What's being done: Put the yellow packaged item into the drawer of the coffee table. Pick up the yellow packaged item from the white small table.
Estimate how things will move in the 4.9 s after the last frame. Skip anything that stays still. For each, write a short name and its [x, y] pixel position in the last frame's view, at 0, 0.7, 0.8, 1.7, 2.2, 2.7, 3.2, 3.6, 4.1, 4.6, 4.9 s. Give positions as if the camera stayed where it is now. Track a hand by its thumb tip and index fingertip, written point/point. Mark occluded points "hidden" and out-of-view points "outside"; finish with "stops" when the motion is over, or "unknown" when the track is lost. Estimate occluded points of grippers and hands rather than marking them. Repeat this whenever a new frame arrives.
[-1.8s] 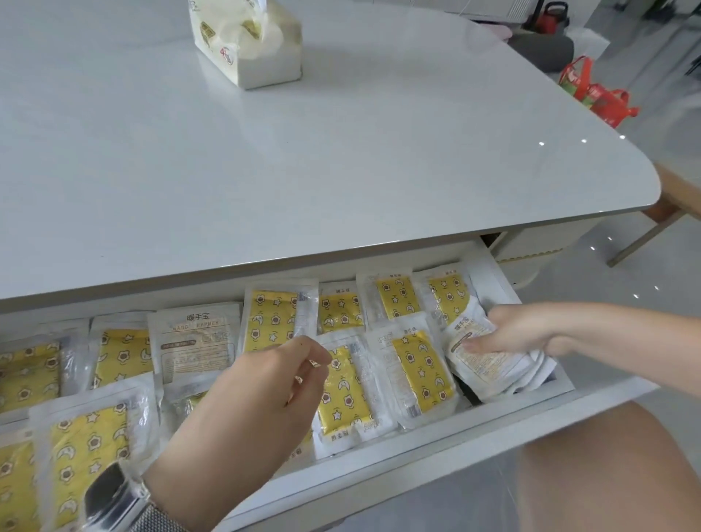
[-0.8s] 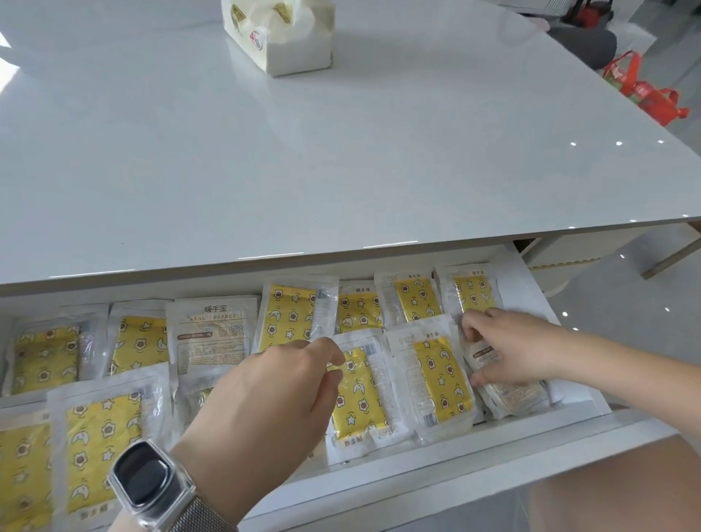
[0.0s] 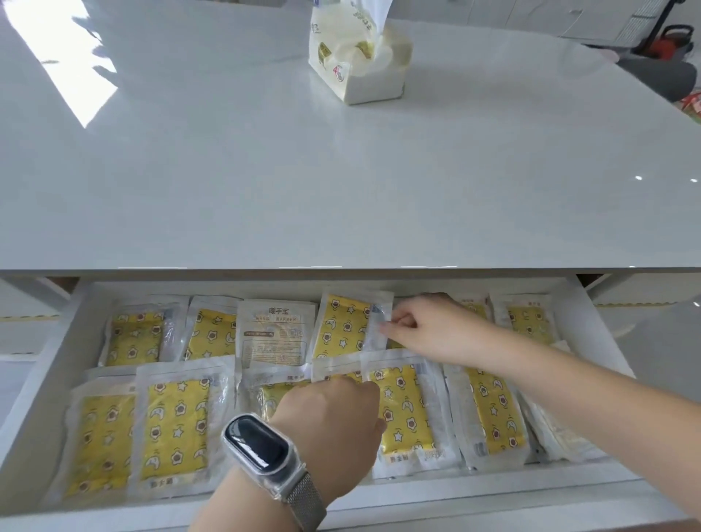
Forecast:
left hand: [382, 408]/[364, 401] [316, 356]/[317, 344] [300, 356]/[305, 328] unknown
right hand: [373, 326]/[395, 342] [422, 350]/[426, 325] [470, 385]/[438, 337] unknown

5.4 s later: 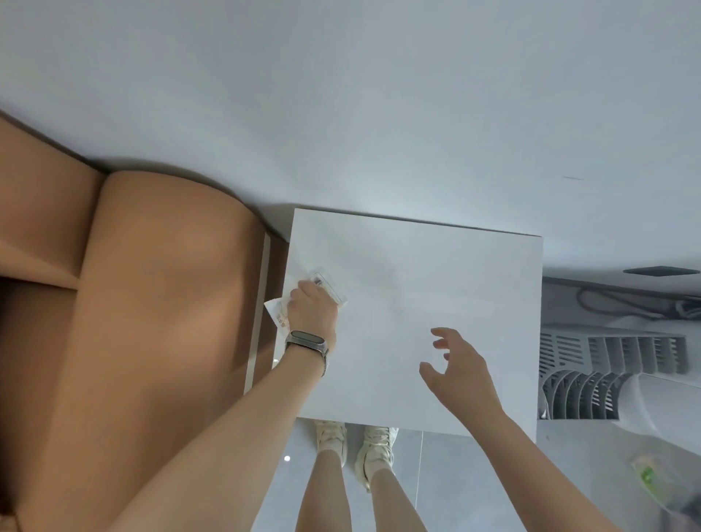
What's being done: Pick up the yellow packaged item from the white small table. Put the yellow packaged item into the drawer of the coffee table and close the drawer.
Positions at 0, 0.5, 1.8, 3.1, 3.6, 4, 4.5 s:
yellow patterned packet in clear wrapper: [310, 301] [361, 314] hidden hidden hidden hidden hidden
left hand: [319, 318]/[305, 293] [368, 308]/[367, 309] unknown

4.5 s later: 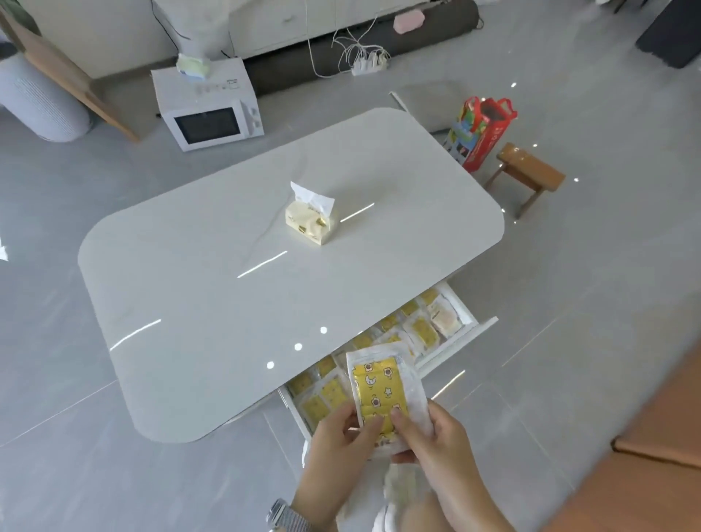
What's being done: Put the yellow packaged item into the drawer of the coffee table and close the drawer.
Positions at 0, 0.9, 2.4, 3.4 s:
yellow patterned packet in clear wrapper: [383, 397] [447, 342] [443, 321] [443, 321]
white coffee table drawer: [378, 367] [378, 367] [378, 367] [375, 339]
left hand: [384, 418]/[389, 411] [449, 354]/[446, 353] [369, 431]/[371, 429] [323, 403]/[330, 395]
right hand: [391, 415]/[389, 411] [448, 341]/[451, 342] [476, 348]/[474, 339] [434, 315]/[421, 324]

